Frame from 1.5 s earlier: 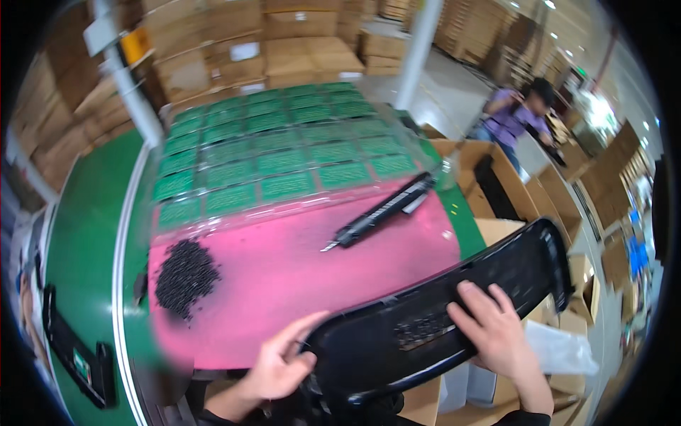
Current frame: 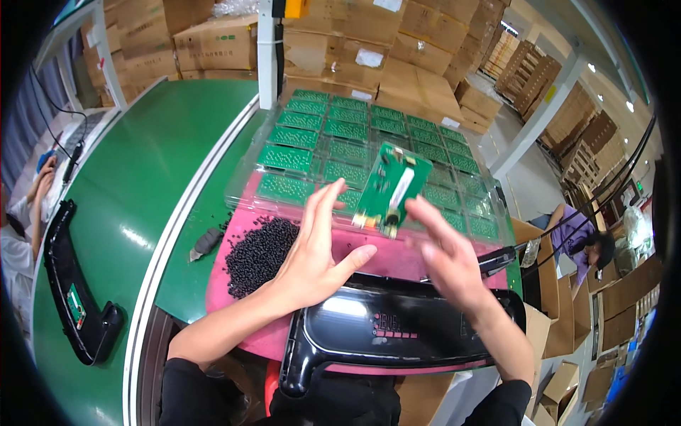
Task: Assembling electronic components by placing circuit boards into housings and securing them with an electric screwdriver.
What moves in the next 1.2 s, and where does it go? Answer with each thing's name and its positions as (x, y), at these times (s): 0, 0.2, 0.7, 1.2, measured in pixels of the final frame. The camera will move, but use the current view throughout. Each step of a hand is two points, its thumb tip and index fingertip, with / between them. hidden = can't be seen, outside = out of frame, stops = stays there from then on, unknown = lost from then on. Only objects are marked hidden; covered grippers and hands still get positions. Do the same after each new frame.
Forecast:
green circuit board: (392, 190) (407, 270) (398, 372) (401, 328)
left hand: (368, 246)/(347, 188) (383, 299)/(398, 292) (367, 372)/(388, 347) (364, 339)/(387, 305)
right hand: (421, 247)/(411, 202) (426, 327)/(451, 264) (439, 365)/(434, 351) (424, 352)/(435, 316)

